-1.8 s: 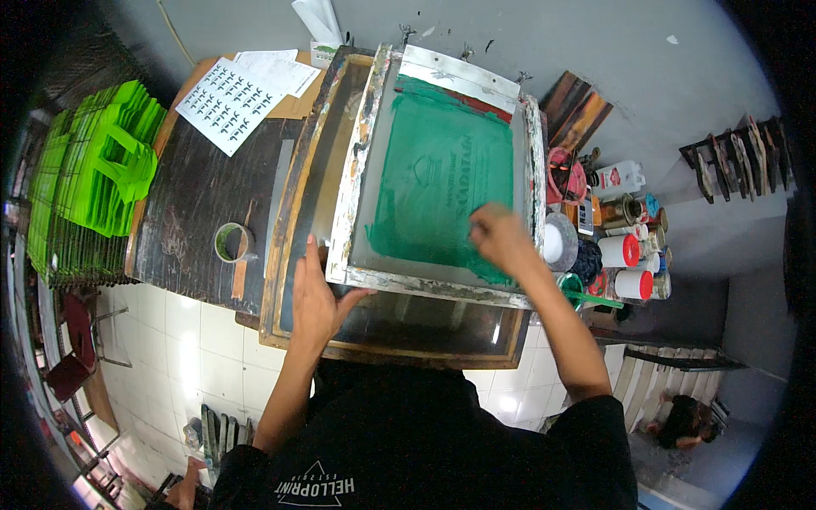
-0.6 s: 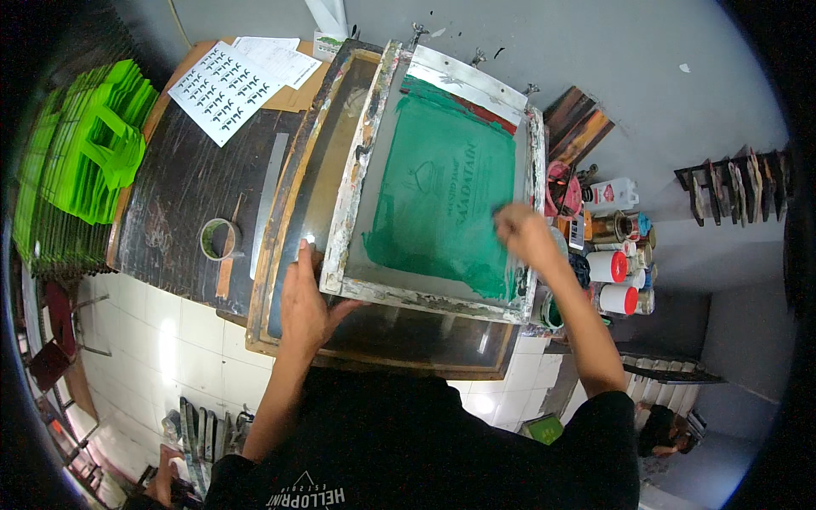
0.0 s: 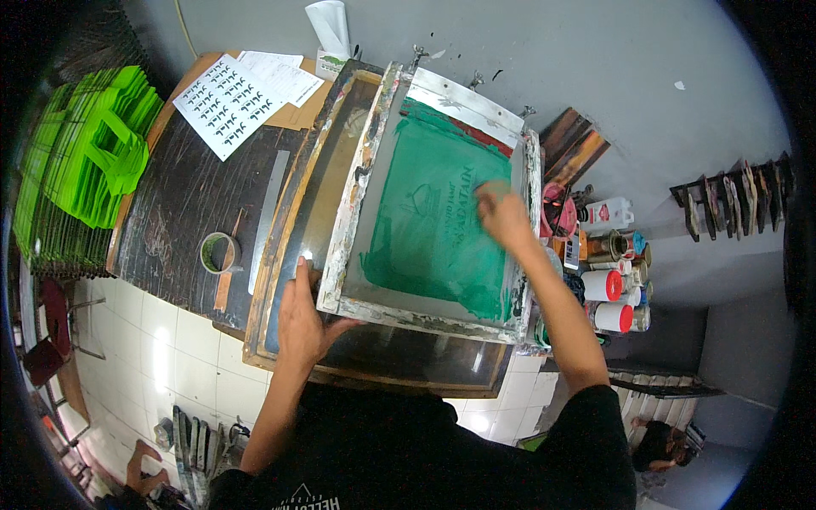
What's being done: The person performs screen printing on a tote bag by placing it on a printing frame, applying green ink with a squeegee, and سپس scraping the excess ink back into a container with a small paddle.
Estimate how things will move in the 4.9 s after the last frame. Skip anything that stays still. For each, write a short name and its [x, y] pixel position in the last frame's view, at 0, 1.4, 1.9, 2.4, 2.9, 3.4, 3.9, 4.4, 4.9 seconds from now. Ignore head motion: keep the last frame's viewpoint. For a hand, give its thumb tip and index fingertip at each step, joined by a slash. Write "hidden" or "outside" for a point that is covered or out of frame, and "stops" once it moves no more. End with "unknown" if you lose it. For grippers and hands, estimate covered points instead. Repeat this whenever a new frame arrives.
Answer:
small dark wiping pad: [479, 191] [401, 213] [407, 192] [439, 179] [371, 272] [416, 260] [481, 274] [501, 293] [500, 315]
right hand: [485, 206]/[478, 197] [425, 204]/[419, 198] [420, 194]/[412, 187] [437, 203]/[429, 195] [386, 278]/[377, 277] [427, 264]/[420, 259] [482, 284]/[477, 280] [509, 301]/[504, 300] [509, 325]/[508, 321]

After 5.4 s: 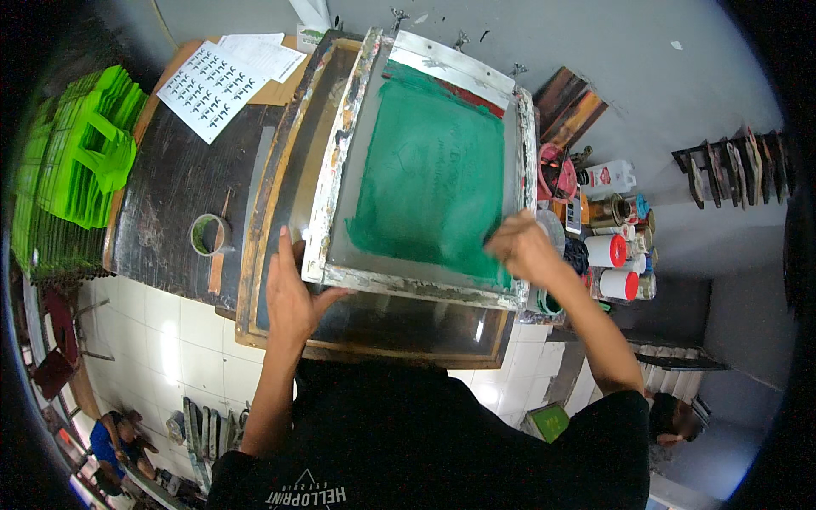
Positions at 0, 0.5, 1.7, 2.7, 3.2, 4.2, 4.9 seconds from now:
small dark wiping pad: [490, 241] [467, 138] [407, 84] [375, 104] [409, 203] hidden hidden
left hand: [346, 288]/[279, 229] [342, 291]/[275, 230] [349, 295]/[280, 235] [349, 292]/[277, 234] [344, 291]/[275, 227] [331, 277]/[274, 231] [321, 275]/[271, 233]
right hand: [501, 255]/[497, 254] [476, 148]/[468, 143] [421, 97]/[413, 91] [387, 104]/[379, 104] [419, 213]/[414, 203] [519, 236]/[523, 228] [522, 234]/[524, 232]

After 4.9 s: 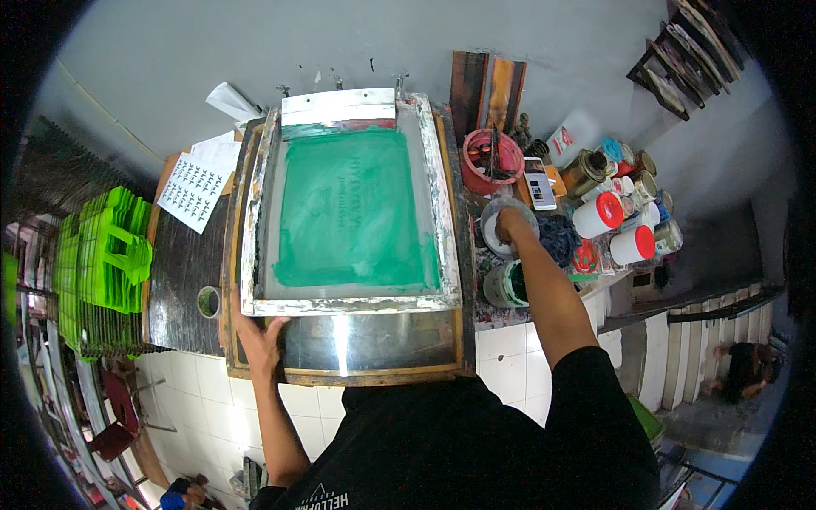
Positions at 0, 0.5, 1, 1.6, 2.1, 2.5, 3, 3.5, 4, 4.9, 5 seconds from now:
small dark wiping pad: hidden hidden hidden [507, 235] [515, 230] [518, 231] [521, 234] [518, 235] [518, 230] [371, 240] [373, 256]
right hand: [502, 233]/[505, 230] [492, 230]/[496, 223] [505, 235]/[507, 231] [500, 230]/[496, 228] [510, 221]/[514, 219] [516, 232]/[519, 227] [512, 226]/[518, 226] [516, 221]/[522, 222] [514, 216]/[518, 216] [383, 235]/[382, 229] [381, 247]/[380, 241]

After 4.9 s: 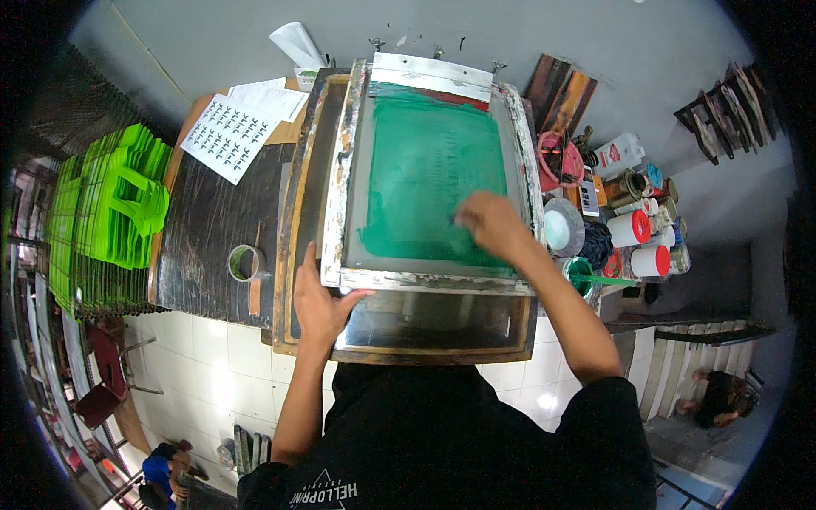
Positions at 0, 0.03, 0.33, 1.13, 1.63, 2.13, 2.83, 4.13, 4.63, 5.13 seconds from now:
small dark wiping pad: [455, 218] [456, 235] [453, 240] [471, 218] [485, 223] [483, 136] [437, 150] [422, 162] [437, 174] [419, 229]
right hand: [469, 215]/[467, 210] [466, 227]/[465, 221] [468, 226]/[469, 224] [484, 233]/[479, 228] [499, 219]/[491, 216] [487, 149]/[483, 145] [447, 156]/[446, 153] [430, 175]/[421, 173] [444, 177]/[437, 176] [444, 219]/[428, 215]

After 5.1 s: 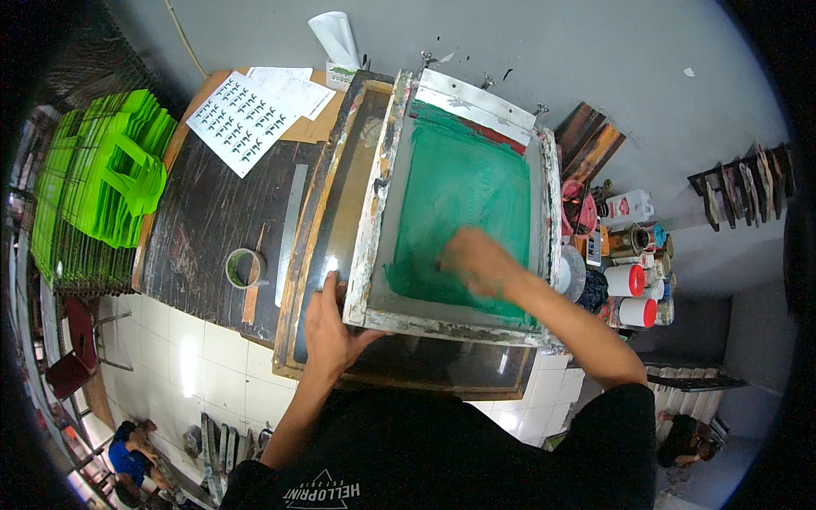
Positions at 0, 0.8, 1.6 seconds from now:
small dark wiping pad: [440, 264] [483, 235] [503, 274]
right hand: [466, 258]/[452, 252] [475, 240]/[479, 241] [490, 279]/[493, 277]

